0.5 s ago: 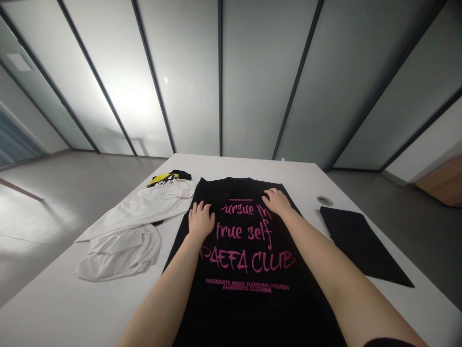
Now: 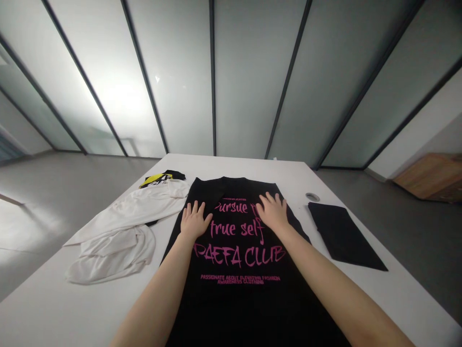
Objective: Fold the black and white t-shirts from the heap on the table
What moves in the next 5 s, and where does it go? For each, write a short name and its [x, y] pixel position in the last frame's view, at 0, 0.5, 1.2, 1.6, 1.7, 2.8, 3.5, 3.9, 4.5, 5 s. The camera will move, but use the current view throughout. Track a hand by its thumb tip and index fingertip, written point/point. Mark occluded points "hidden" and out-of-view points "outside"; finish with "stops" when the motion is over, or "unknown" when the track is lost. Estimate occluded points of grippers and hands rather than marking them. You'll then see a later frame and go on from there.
left hand: [211, 214]/[203, 202] [226, 222]/[220, 209] [238, 251]/[233, 230] [228, 257]/[225, 235] [210, 253]/[207, 233] [187, 263]/[188, 243] [230, 231]/[230, 223] [233, 237]/[233, 227] [238, 242]/[237, 227] [248, 249]/[242, 227]
right hand: [258, 204]/[259, 197] [233, 222]/[238, 207] [243, 240]/[244, 224] [262, 242]/[264, 226] [273, 242]/[277, 226] [282, 246]/[285, 232] [283, 243]/[286, 231] [301, 240]/[306, 232] [300, 240]/[303, 239] [300, 241]/[303, 238]

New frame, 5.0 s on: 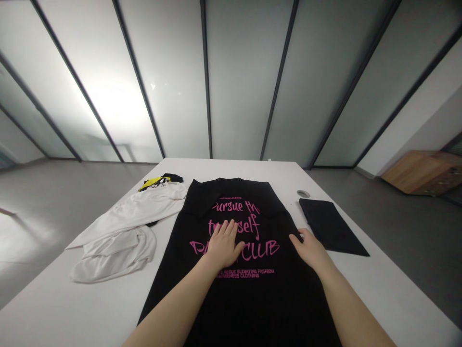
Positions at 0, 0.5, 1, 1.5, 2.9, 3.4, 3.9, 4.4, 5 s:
black t-shirt with pink lettering: [234, 249] [235, 248] [234, 249] [234, 248] [227, 248] [229, 245] [204, 249] [196, 253] [195, 253]
left hand: [244, 243]/[238, 224] [247, 252]/[245, 231] [232, 237]/[227, 221] [245, 254]/[246, 232] [287, 217]/[276, 208] [267, 200]/[263, 198] [205, 171]/[208, 177] [190, 201]/[188, 201] [185, 203]/[184, 203]
right hand: [291, 234]/[295, 231] [291, 234]/[296, 228] [290, 234]/[295, 228] [290, 234]/[295, 228] [274, 248]/[273, 232] unknown

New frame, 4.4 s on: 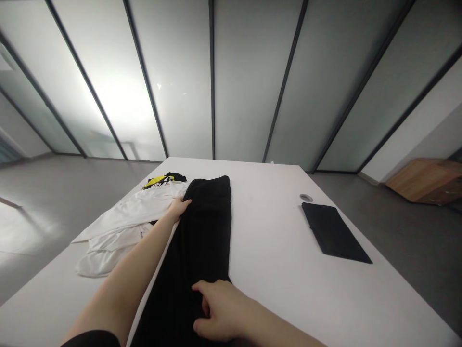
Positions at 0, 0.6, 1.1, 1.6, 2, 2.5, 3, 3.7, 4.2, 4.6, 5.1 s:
black t-shirt with pink lettering: [199, 253] [197, 252] [199, 251] [235, 239] [236, 239] [235, 235] [236, 234] [239, 239] stops
left hand: [194, 201]/[191, 201] [188, 202]/[187, 202] [192, 204]/[189, 204] [210, 195]/[206, 193] [211, 217]/[210, 207] [217, 218]/[215, 214] [221, 290]/[218, 292] [230, 320]/[233, 296] [226, 318]/[231, 308] [229, 320]/[224, 311] [232, 322]/[228, 312]
right hand: [202, 332]/[190, 291] [213, 255]/[209, 248] [228, 243]/[230, 246] [256, 219]/[260, 212] [261, 260]/[257, 247] [256, 297]/[260, 272] [289, 281]/[266, 266] [297, 283]/[290, 278] [301, 290]/[295, 285] [287, 282]/[278, 279] [299, 285]/[294, 286]

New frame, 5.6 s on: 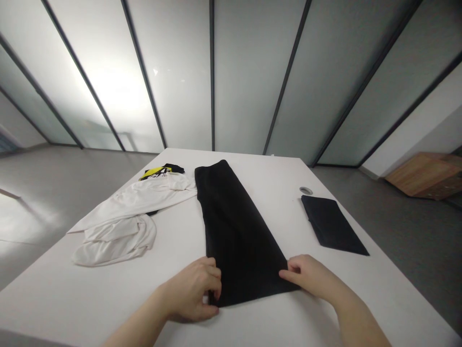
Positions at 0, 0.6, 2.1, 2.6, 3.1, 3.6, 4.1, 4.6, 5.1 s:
black t-shirt with pink lettering: [238, 231] [236, 233] [241, 248] [242, 247] [242, 247] [242, 247] [242, 245] [241, 253] [240, 252]
left hand: [217, 317]/[215, 306] [212, 255]/[213, 243] [218, 209]/[216, 198] [221, 210]/[214, 204] [222, 213]/[216, 202] [225, 209]/[218, 201] [225, 206]/[218, 202] [216, 225]/[210, 225] [221, 203]/[220, 209]
right hand: [279, 272]/[299, 281] [270, 253]/[266, 239] [269, 220]/[270, 221] [264, 213]/[268, 204] [270, 278]/[257, 244] [268, 233]/[267, 223] [266, 215]/[270, 208] [265, 250]/[266, 249] [257, 197]/[262, 195]

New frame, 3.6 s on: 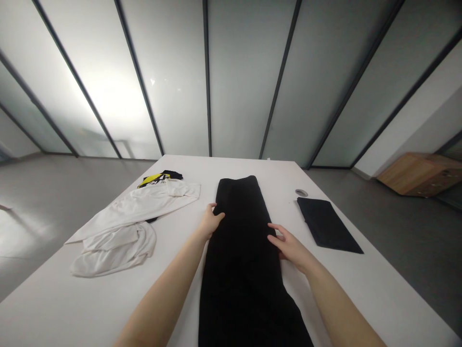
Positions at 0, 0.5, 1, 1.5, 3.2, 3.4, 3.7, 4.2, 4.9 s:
left hand: [224, 214]/[217, 205] [224, 211]/[218, 207] [216, 230]/[210, 230] [220, 207]/[219, 213] [224, 215]/[221, 220] unknown
right hand: [267, 235]/[266, 226] [264, 218]/[268, 211] [264, 252]/[265, 251] [255, 201]/[260, 199] [224, 199]/[222, 190] [223, 197]/[222, 192] [225, 195]/[230, 187] [250, 199]/[254, 197] [262, 197]/[258, 186]

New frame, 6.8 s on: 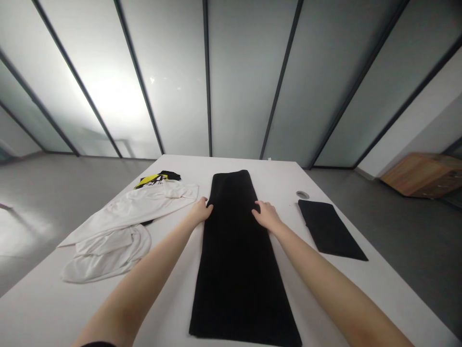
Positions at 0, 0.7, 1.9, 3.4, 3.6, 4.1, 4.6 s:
left hand: [212, 206]/[208, 201] [208, 249]/[210, 234] [216, 262]/[216, 245] [210, 261]/[201, 268] [210, 245]/[206, 233] [213, 220]/[210, 213] [222, 200]/[217, 198]
right hand: [253, 209]/[254, 202] [266, 255]/[269, 260] [263, 340]/[255, 309] [260, 254]/[254, 252] [267, 252]/[264, 239] [268, 259]/[262, 244] [268, 256]/[262, 245]

